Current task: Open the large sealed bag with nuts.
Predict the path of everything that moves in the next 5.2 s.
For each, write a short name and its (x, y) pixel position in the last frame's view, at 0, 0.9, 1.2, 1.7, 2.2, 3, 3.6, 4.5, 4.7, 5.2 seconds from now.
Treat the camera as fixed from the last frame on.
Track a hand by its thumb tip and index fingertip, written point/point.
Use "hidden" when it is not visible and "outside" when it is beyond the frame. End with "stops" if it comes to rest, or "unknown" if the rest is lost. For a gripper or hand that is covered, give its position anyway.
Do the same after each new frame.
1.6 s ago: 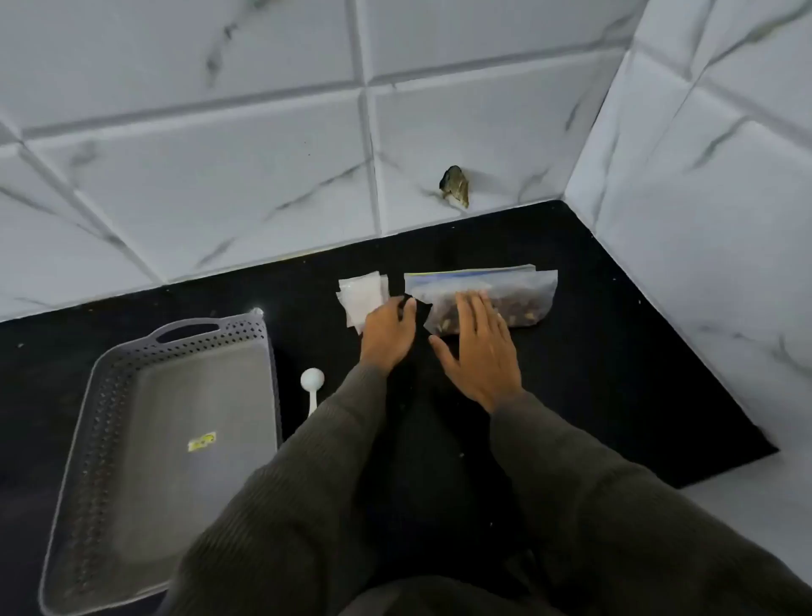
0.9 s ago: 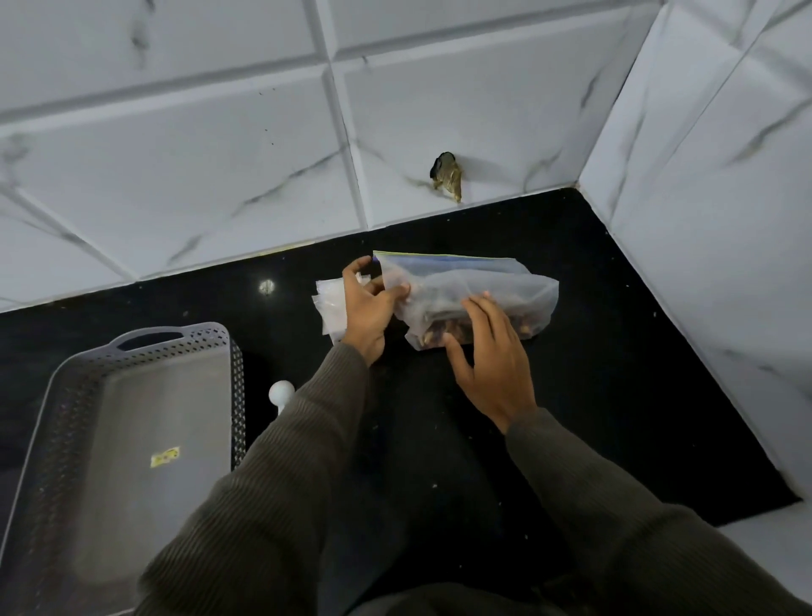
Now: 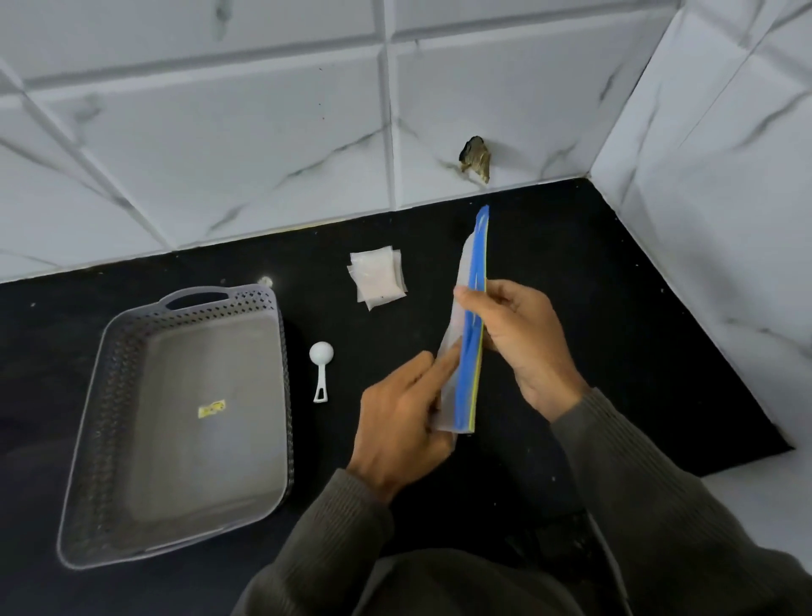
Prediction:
large zip bag of nuts with blue seal: (466, 324) (384, 380) (379, 365) (390, 364) (405, 369) (398, 340) (406, 351) (431, 374) (439, 376) (477, 370)
left hand: (455, 410)/(457, 341) (384, 317)/(389, 318) (345, 315)/(351, 312) (363, 285)/(371, 289) (374, 284)/(397, 292) (364, 330)/(382, 327) (404, 408)/(405, 422) (367, 370)/(368, 382) (400, 363)/(371, 366) (370, 350)/(369, 353)
right hand: (458, 282)/(456, 298) (398, 345)/(389, 331) (436, 319)/(431, 313) (454, 315)/(466, 264) (447, 285)/(433, 286) (457, 339)/(442, 331) (454, 376)/(446, 374) (516, 356)/(516, 347) (448, 362)/(476, 325) (530, 331)/(542, 291)

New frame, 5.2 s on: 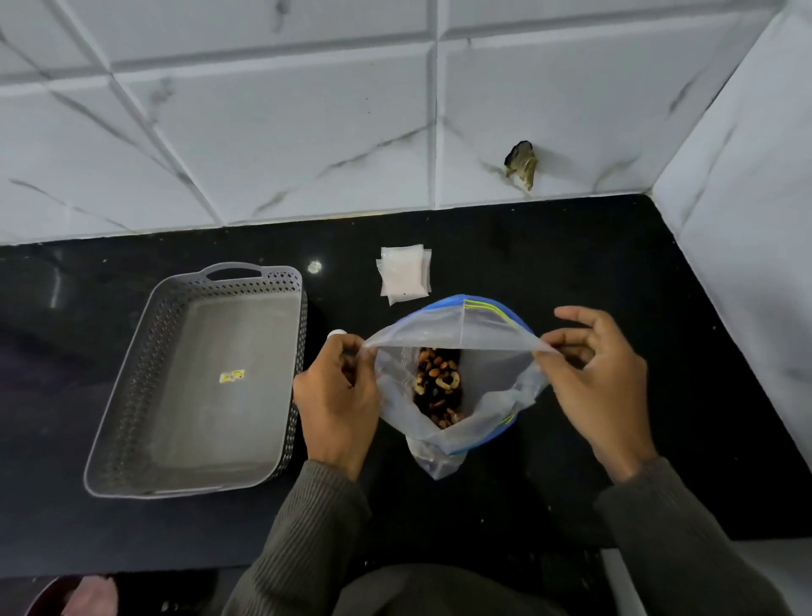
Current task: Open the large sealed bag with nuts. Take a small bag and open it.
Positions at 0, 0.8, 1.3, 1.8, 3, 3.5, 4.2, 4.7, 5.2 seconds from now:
large zip bag of nuts with blue seal: (453, 381) (461, 370) (511, 361) (512, 350) stops
small clear zip bag: (402, 273) (402, 273) (402, 273) (402, 273) (372, 262) (375, 286) (382, 322) (372, 331) (389, 343)
left hand: (369, 344)/(368, 347) (406, 355)/(425, 309) (455, 359)/(465, 296) (397, 292)/(392, 277) (361, 268)/(371, 264) (360, 285)/(370, 279) (382, 332)/(378, 326) (368, 339)/(381, 339) (372, 343)/(362, 342)
right hand: (537, 350)/(557, 310) (525, 363)/(522, 356) (588, 336)/(586, 318) (550, 317)/(559, 293) (488, 291)/(493, 277) (415, 277)/(429, 250) (381, 343)/(382, 346) (370, 346)/(372, 333) (405, 341)/(405, 340)

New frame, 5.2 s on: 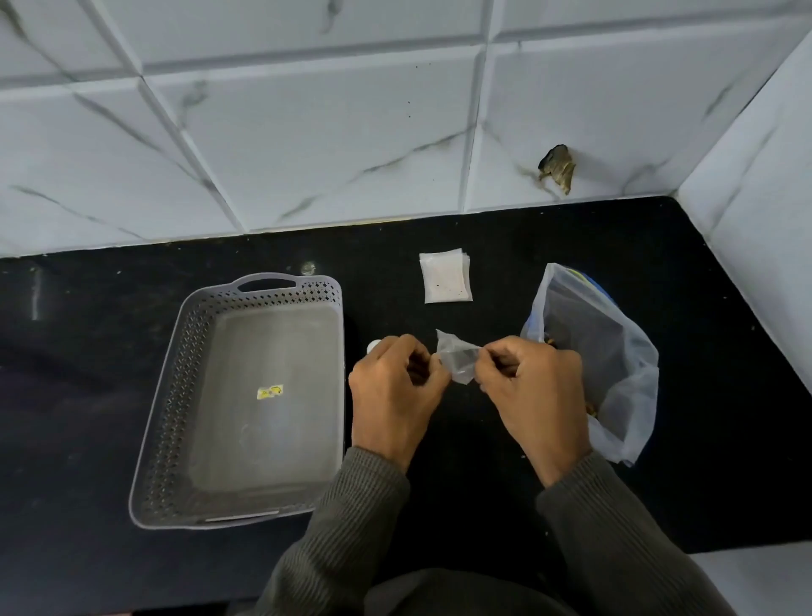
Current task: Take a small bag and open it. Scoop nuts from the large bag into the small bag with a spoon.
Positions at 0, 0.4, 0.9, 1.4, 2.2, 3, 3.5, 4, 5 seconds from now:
small clear zip bag: (457, 357) (458, 372) (470, 372) (458, 373) (375, 375) (366, 353) (431, 361) (462, 368) (502, 349)
white plastic measuring spoon: (373, 347) (373, 347) (373, 347) (373, 347) (373, 347) (411, 378) (476, 394) (652, 345) (559, 344)
left hand: (443, 358)/(435, 358) (454, 362)/(445, 349) (478, 386)/(471, 339) (473, 393)/(460, 356) (398, 400)/(388, 361) (388, 377)/(383, 346) (433, 400)/(450, 350) (443, 335)/(482, 357) (486, 322)/(521, 343)
right hand: (480, 356)/(479, 354) (462, 371)/(468, 362) (473, 372)/(475, 344) (461, 365)/(459, 357) (438, 363)/(429, 353) (409, 422)/(411, 397) (476, 429)/(477, 397) (685, 373)/(685, 354) (556, 367)/(557, 360)

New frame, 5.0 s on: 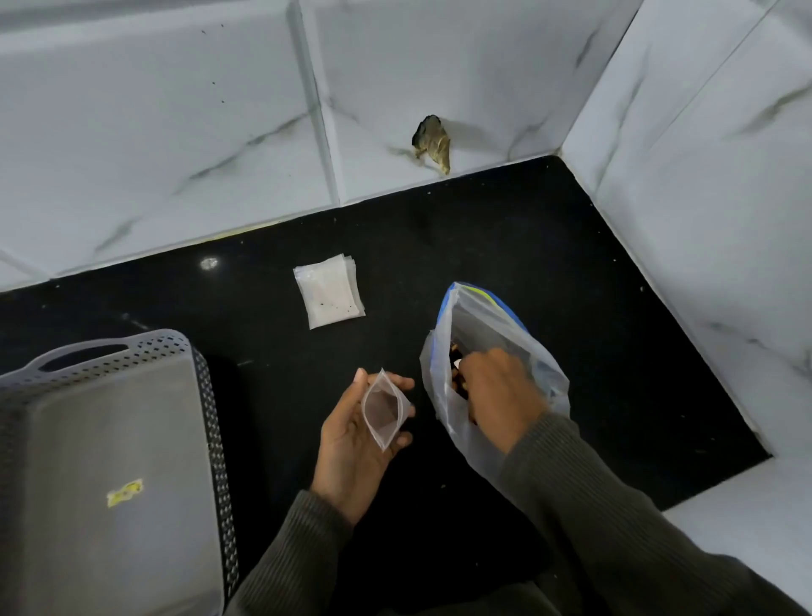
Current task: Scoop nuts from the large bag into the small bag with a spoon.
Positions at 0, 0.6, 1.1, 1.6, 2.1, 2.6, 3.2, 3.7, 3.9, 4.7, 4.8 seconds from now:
small clear zip bag: (384, 409) (388, 414) (390, 418) (383, 418) (362, 430) (357, 428) (350, 424) (391, 430) (395, 432) (390, 410) (387, 406)
white plastic measuring spoon: (458, 363) (470, 389) (480, 411) (472, 419) (449, 421) (450, 423) (480, 423) (538, 446) (479, 461) (401, 470) (395, 475)
left hand: (365, 369)/(410, 386) (375, 375)/(416, 394) (377, 378)/(418, 393) (378, 382)/(408, 394) (357, 396)/(388, 406) (352, 397)/(381, 403) (337, 383)/(380, 397) (366, 397)/(416, 403) (368, 401)/(420, 402) (368, 404)/(392, 388) (359, 407)/(385, 385)
right hand: (458, 392)/(459, 380) (466, 412)/(471, 404) (487, 422)/(479, 416) (483, 411)/(471, 416) (464, 414)/(448, 418) (456, 421)/(439, 420) (519, 417)/(492, 414) (590, 425)/(559, 419) (543, 430)/(510, 427) (482, 510)/(449, 454) (475, 510)/(445, 449)

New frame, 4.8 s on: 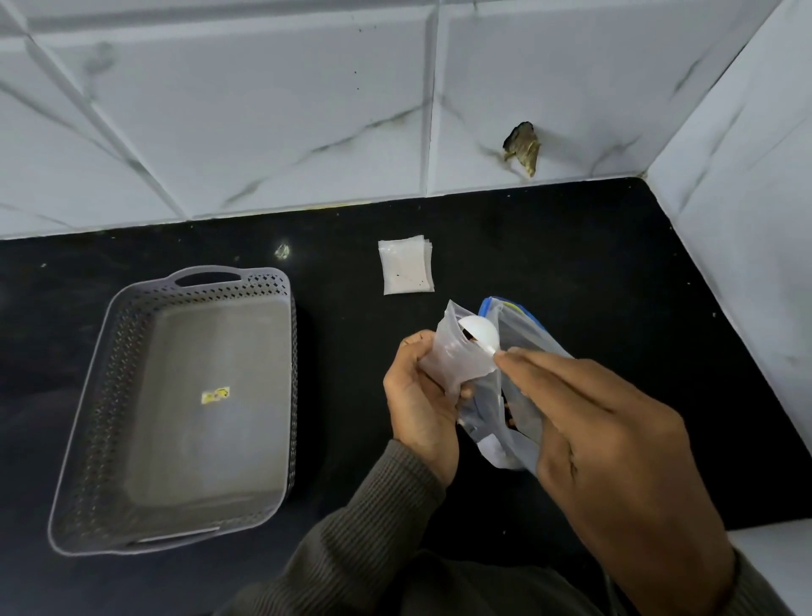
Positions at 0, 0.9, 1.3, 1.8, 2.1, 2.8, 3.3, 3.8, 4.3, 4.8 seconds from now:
small clear zip bag: (454, 351) (425, 353) (421, 361) (424, 361) (421, 380) (418, 389) (403, 380) (442, 360) (456, 369) (452, 362)
white plastic measuring spoon: (486, 340) (594, 363) (507, 375) (497, 393) (496, 403) (487, 412) (507, 402) (568, 382) (542, 350) (516, 358)
left hand: (434, 340)/(452, 338) (421, 341)/(435, 348) (417, 350)/(433, 351) (423, 350)/(441, 353) (416, 366)/(430, 372) (414, 376)/(428, 381) (393, 366)/(412, 366) (432, 344)/(450, 353) (449, 346)/(471, 353) (428, 342)/(441, 345)
right hand: (548, 371)/(513, 365) (621, 385)/(613, 359) (508, 391)/(508, 395) (508, 414)/(504, 412) (504, 408)/(501, 406) (496, 411)/(483, 409) (525, 401)/(509, 397) (609, 397)/(589, 381) (597, 368)/(572, 351) (558, 362)/(525, 352)

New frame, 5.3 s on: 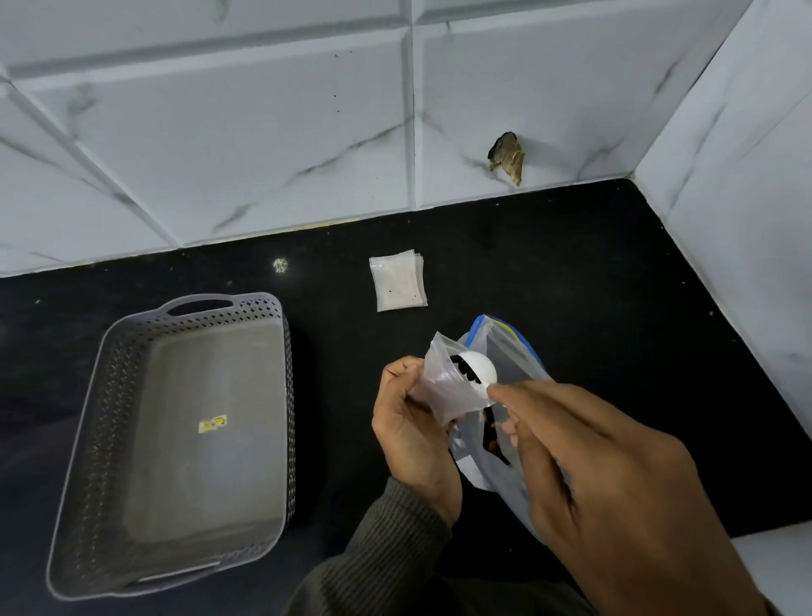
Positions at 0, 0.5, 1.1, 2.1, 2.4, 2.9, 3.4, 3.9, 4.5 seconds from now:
large zip bag of nuts with blue seal: (501, 425) (501, 425) (501, 425) (501, 425) (502, 447) (509, 441) (505, 443) (499, 447) (491, 425)
small clear zip bag: (447, 380) (445, 380) (397, 386) (420, 407) (421, 410) (397, 397) (399, 417) (396, 508) (390, 491)
white plastic measuring spoon: (482, 378) (479, 379) (539, 410) hidden hidden (471, 445) (495, 449) (481, 438) (466, 427)
left hand: (419, 365)/(430, 373) (425, 362)/(433, 363) (392, 372)/(408, 375) (415, 389)/(430, 396) (414, 391)/(427, 398) (393, 383)/(407, 381) (394, 403)/(411, 400) (387, 494)/(404, 489) (380, 481)/(391, 468)
right hand: (524, 400)/(501, 399) (549, 391)/(526, 386) (560, 423)/(545, 407) (486, 453)/(484, 448) (489, 450)/(479, 457) (514, 438)/(494, 442) (512, 454)/(494, 448) (491, 445)/(491, 462) (472, 405)/(462, 401)

